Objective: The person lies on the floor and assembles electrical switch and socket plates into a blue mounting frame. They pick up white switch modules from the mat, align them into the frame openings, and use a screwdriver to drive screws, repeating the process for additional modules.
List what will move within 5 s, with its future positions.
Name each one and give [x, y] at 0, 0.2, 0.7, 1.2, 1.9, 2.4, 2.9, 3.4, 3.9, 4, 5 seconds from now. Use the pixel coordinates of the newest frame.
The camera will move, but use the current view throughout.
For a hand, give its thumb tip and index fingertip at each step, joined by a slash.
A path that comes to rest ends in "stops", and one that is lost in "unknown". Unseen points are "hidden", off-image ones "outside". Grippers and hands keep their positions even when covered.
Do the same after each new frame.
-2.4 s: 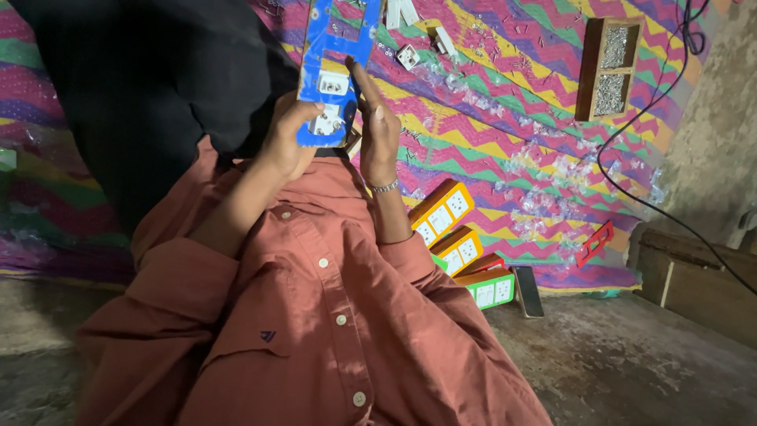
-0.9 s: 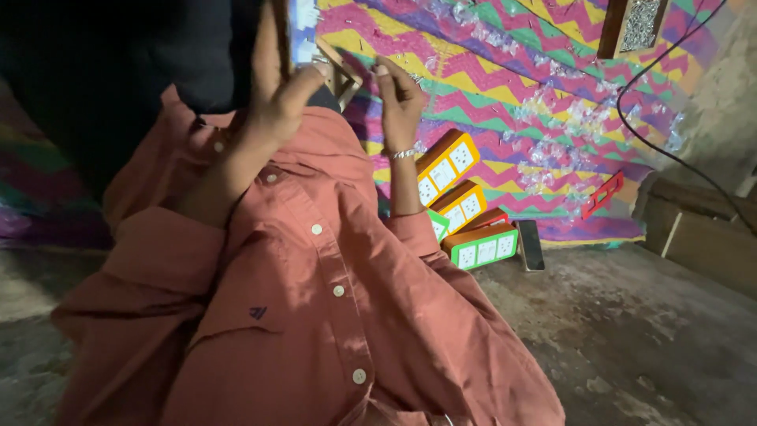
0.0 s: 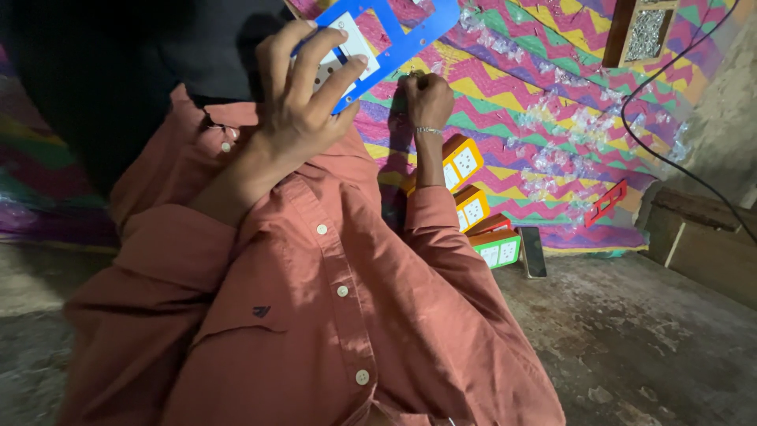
blue mounting frame: [378, 41] [378, 40] [380, 38] [379, 31] [364, 7] [342, 3] [322, 11] [320, 15] [323, 13] [324, 12] outside
left hand: [338, 90]/[354, 63] [340, 90]/[356, 65] [349, 89]/[360, 66] [354, 89]/[364, 67] [350, 75]/[345, 56] [329, 57]/[320, 32] [325, 47]/[314, 17] stops
right hand: [411, 72]/[420, 80] [420, 69]/[423, 78] [398, 85]/[396, 89] [380, 76]/[386, 86] [399, 83]/[408, 68] [403, 72]/[410, 75] [406, 80]/[413, 76] [407, 59]/[416, 59] [405, 47]/[406, 50] [398, 50]/[399, 49] [337, 34]/[341, 27]

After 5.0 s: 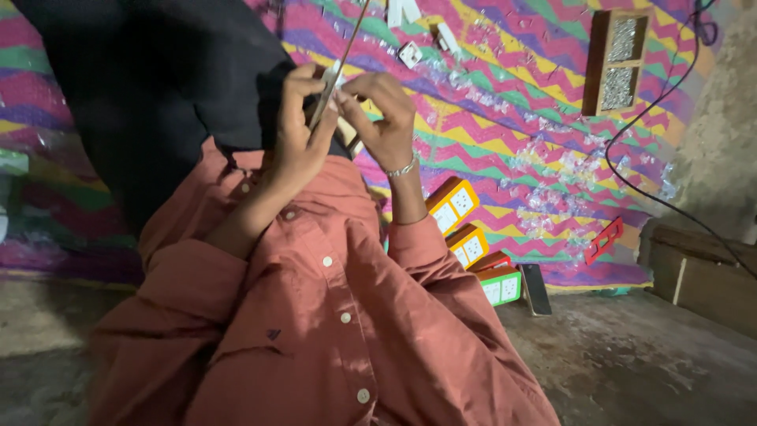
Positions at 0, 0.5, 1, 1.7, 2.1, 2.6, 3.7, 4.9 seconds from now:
blue mounting frame: [339, 65] [341, 59] [338, 56] [336, 51] [332, 67] [332, 50] [340, 61] [327, 48]
right hand: [343, 96]/[347, 91] [339, 96]/[344, 88] [337, 87]/[343, 83] [336, 78]/[341, 77] [342, 78]/[343, 84] [338, 82]/[343, 86] [339, 76]/[343, 84] [334, 83]/[338, 81]

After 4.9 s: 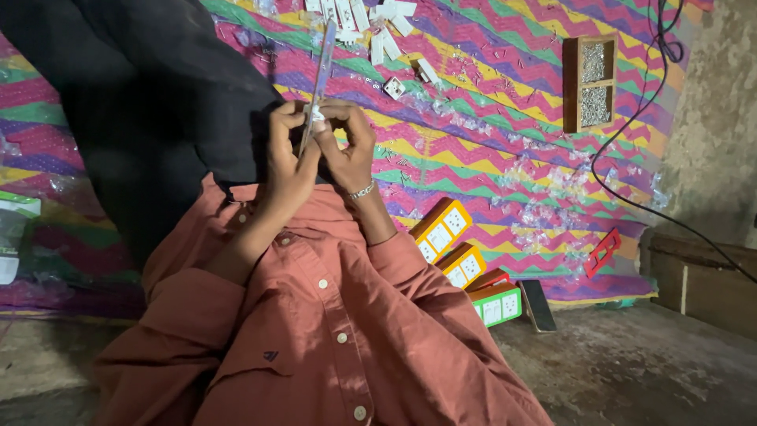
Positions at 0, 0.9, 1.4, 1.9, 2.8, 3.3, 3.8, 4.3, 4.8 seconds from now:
blue mounting frame: [317, 89] [324, 95] [318, 104] [365, 117] [350, 115] [310, 98] [328, 88] [354, 116] [355, 121]
white switch module: hidden hidden hidden hidden hidden hidden hidden [381, 119] [359, 122]
left hand: [319, 136]/[307, 119] [320, 138]/[309, 120] [328, 166]/[312, 97] [349, 159]/[346, 97] [340, 155]/[322, 94] [321, 126]/[268, 79] [335, 125]/[288, 79] [343, 151]/[335, 97] [352, 162]/[344, 107]
right hand: [325, 119]/[328, 117] [328, 119]/[330, 120] [355, 149]/[343, 137] [401, 165]/[409, 157] [392, 149]/[398, 150] unknown

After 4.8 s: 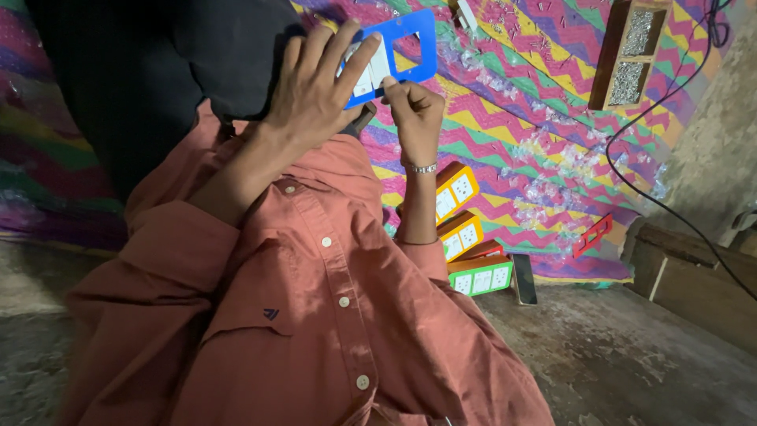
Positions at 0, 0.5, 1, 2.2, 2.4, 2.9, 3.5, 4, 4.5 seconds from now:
blue mounting frame: [376, 59] [379, 61] [376, 59] [374, 84] [375, 83] [382, 70] [374, 69] [379, 80] [383, 97]
white switch module: [378, 62] [376, 66] [376, 64] [376, 86] [375, 85] [382, 70] [369, 68] [379, 77] [384, 97]
left hand: [365, 107]/[367, 39] [356, 105]/[362, 45] [358, 96]/[353, 40] [366, 116]/[369, 56] [364, 119]/[368, 57] [362, 112]/[378, 66] [346, 105]/[356, 57] [353, 116]/[363, 83] [355, 124]/[376, 97]
right hand: [391, 82]/[389, 106] [390, 77]/[404, 111] [373, 95]/[389, 74] [390, 111]/[386, 60] [390, 109]/[382, 64] [432, 97]/[439, 90] [410, 118]/[415, 109] [407, 112]/[410, 106] [430, 98]/[435, 92]

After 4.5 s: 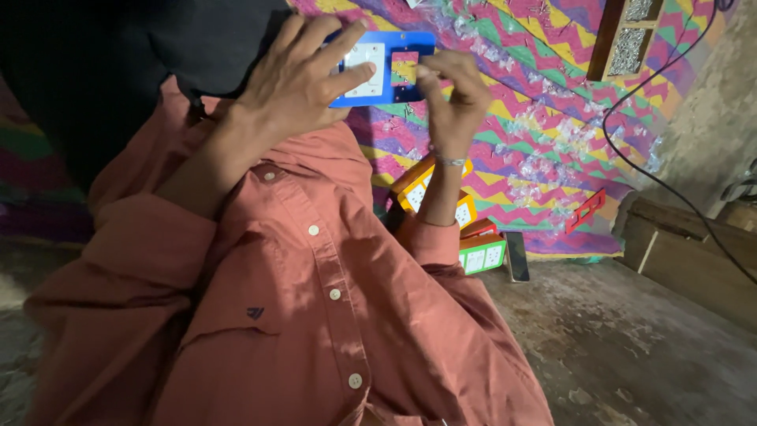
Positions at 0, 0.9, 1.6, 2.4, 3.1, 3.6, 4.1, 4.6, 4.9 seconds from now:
blue mounting frame: [371, 69] [368, 66] [368, 34] [323, 24] [330, 30] [331, 29] [326, 26] [326, 17] [322, 12]
white switch module: [373, 69] [372, 65] [366, 34] outside [345, 5] [346, 5] outside outside outside
left hand: [341, 99]/[363, 69] [341, 95]/[357, 64] [347, 78]/[349, 6] [299, 27]/[341, 1] [312, 47]/[349, 25] [313, 45]/[347, 22] [307, 35]/[341, 21] [293, 25]/[341, 16] [293, 22]/[341, 13]
right hand: [422, 70]/[427, 62] [388, 77]/[378, 47] [416, 67]/[424, 54] [412, 52]/[412, 56] [373, 22]/[370, 29] [371, 19]/[368, 25] [364, 45]/[370, 18] [366, 60]/[364, 5] [378, 60]/[359, 15]

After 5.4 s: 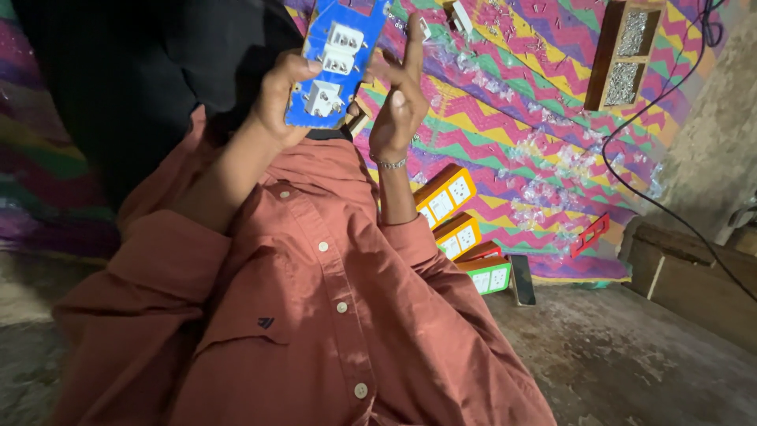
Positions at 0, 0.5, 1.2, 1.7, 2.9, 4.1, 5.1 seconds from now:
blue mounting frame: [338, 56] [323, 61] [383, 81] [385, 80] [377, 71] [353, 59] [364, 51]
white switch module: [345, 38] [333, 36] [379, 78] [382, 80] [372, 66] hidden hidden
left hand: [309, 62]/[355, 56] [303, 62]/[346, 59] [360, 112]/[361, 60] [355, 120]/[370, 88] [363, 106]/[376, 83] [354, 85]/[347, 58] [356, 88]/[353, 58]
right hand: [393, 93]/[372, 49] [377, 85]/[365, 30] [404, 102]/[412, 95] [422, 102]/[422, 99] [414, 95]/[415, 88] [379, 55]/[380, 53] [369, 65]/[379, 59]

